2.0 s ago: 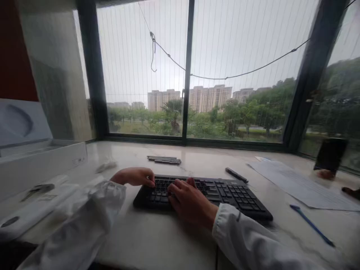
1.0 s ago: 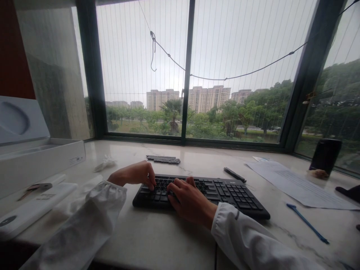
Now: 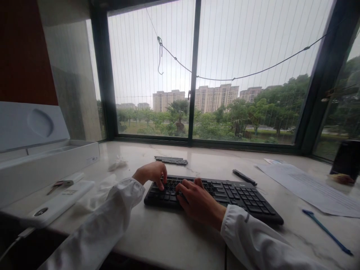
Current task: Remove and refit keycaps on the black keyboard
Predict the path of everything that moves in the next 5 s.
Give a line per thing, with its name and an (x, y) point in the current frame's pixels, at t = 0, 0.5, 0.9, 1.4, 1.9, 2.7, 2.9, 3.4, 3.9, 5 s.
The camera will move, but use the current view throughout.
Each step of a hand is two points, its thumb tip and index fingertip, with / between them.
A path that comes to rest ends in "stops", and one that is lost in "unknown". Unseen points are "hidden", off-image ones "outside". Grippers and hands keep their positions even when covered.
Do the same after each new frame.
small black keycap: hidden hidden hidden hidden hidden (166, 158) (170, 160) (171, 184) (168, 186) (168, 187)
left hand: (163, 192)/(164, 182) (161, 192)/(161, 181) (165, 178)/(160, 172) (163, 162)/(162, 160) (164, 161)/(161, 162) (166, 161)/(167, 159) (170, 163)/(172, 161) (171, 183)/(177, 176) (165, 188)/(170, 185) (166, 190)/(169, 187)

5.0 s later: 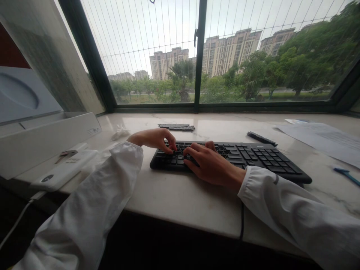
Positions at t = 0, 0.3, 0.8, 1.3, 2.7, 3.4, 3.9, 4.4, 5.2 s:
left hand: (172, 154)/(175, 151) (172, 154)/(176, 151) (173, 154)/(176, 152) (175, 154)/(176, 151) (176, 154)/(179, 151) (174, 155)/(178, 151) (175, 154)/(178, 151) (175, 154)/(177, 150) (176, 156)/(169, 146)

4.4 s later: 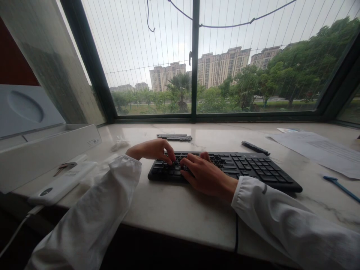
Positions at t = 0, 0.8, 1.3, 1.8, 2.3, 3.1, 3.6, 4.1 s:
left hand: (172, 165)/(174, 161) (173, 167)/(167, 157) (171, 167)/(166, 156) (171, 168)/(166, 157) (164, 140)/(160, 139) (175, 137)/(168, 139) (172, 138)/(167, 140) (169, 136)/(165, 135)

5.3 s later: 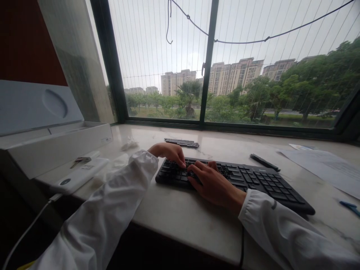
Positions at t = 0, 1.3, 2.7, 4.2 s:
left hand: (186, 169)/(183, 168) (183, 173)/(181, 162) (186, 143)/(178, 144) (193, 167)/(190, 168)
right hand: (190, 178)/(189, 174) (191, 179)/(188, 173) (195, 169)/(196, 172) (195, 168)/(195, 169)

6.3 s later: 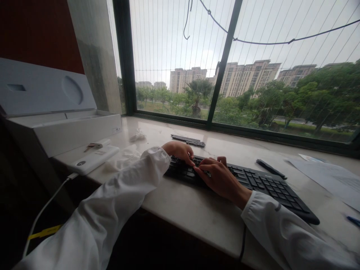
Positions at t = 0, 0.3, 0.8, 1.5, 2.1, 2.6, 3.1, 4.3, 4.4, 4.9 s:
small black keycap: hidden hidden hidden hidden hidden hidden (196, 143) (201, 165) stops
left hand: (194, 168)/(189, 162) (193, 167)/(190, 161) (193, 170)/(189, 162) (177, 142)/(175, 141) (189, 141)/(183, 141) (191, 142)/(187, 141) (197, 145)/(196, 143) (200, 165)/(198, 165) stops
right hand: (198, 169)/(197, 175) (197, 169)/(196, 174) (197, 169)/(196, 175) (198, 169)/(198, 172) (203, 165)/(205, 168) (204, 163)/(206, 168) (207, 162)/(208, 167) (206, 164)/(208, 171) (205, 165)/(206, 169) (201, 169)/(200, 168)

